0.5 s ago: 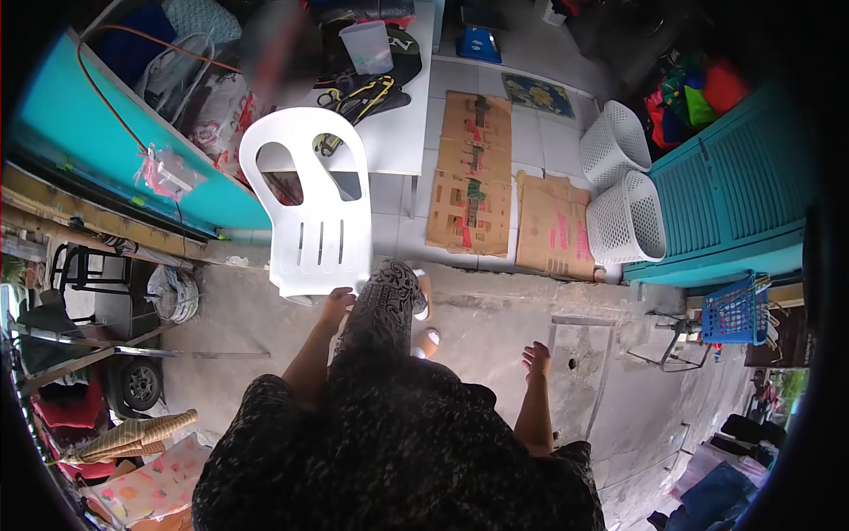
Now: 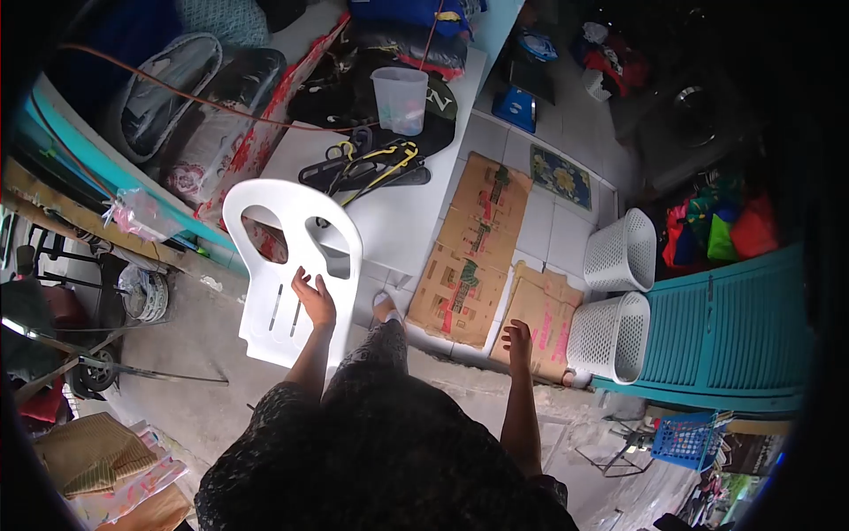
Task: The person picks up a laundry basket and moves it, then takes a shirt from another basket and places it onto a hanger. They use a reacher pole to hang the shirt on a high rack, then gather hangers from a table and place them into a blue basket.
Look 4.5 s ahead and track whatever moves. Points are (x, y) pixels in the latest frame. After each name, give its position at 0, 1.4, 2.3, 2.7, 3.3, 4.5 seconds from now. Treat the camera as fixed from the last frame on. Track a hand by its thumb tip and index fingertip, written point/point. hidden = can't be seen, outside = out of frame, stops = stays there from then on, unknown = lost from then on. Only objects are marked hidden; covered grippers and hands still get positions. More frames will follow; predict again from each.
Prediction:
clear plastic container: (399, 100) (390, 73) (266, 23) stops
bunch of black, yellow and purple hangers: (365, 166) (365, 166) (365, 166) (365, 166) (348, 179) (421, 196)
left hand: (318, 277)/(300, 268) (312, 194)/(286, 190) (310, 170)/(284, 159) (367, 163)/(359, 171) (365, 150)/(366, 157) (479, 170)/(469, 181)
right hand: (512, 327)/(511, 320) (402, 58)/(401, 59) (280, 9)/(276, 3) (367, 141)/(366, 140) (374, 164)/(373, 166) (468, 185)/(456, 184)

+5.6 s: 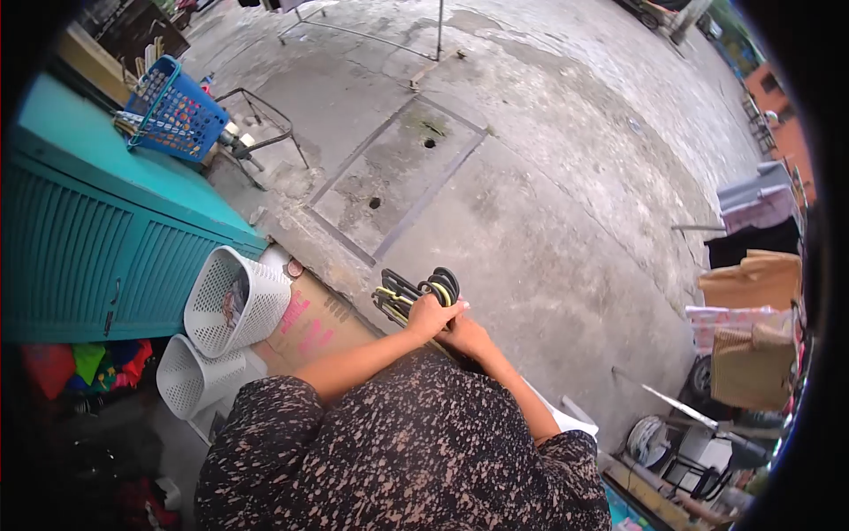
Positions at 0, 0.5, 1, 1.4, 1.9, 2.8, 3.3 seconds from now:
bunch of black, yellow and purple hangers: (418, 303) (376, 165) (243, 95) (195, 97) (179, 28) (130, 98) (134, 101)
left hand: (468, 304)/(448, 309) (409, 165)/(396, 147) (256, 73)/(247, 64) (201, 78)/(199, 78) (203, 40)/(179, 42) (201, 123)/(181, 133) (214, 131)/(194, 143)
right hand: (435, 331)/(447, 314) (410, 182)/(405, 152) (271, 100)/(265, 69) (214, 94)/(208, 88) (190, 21)/(177, 21) (140, 99)/(138, 105) (139, 104)/(129, 115)

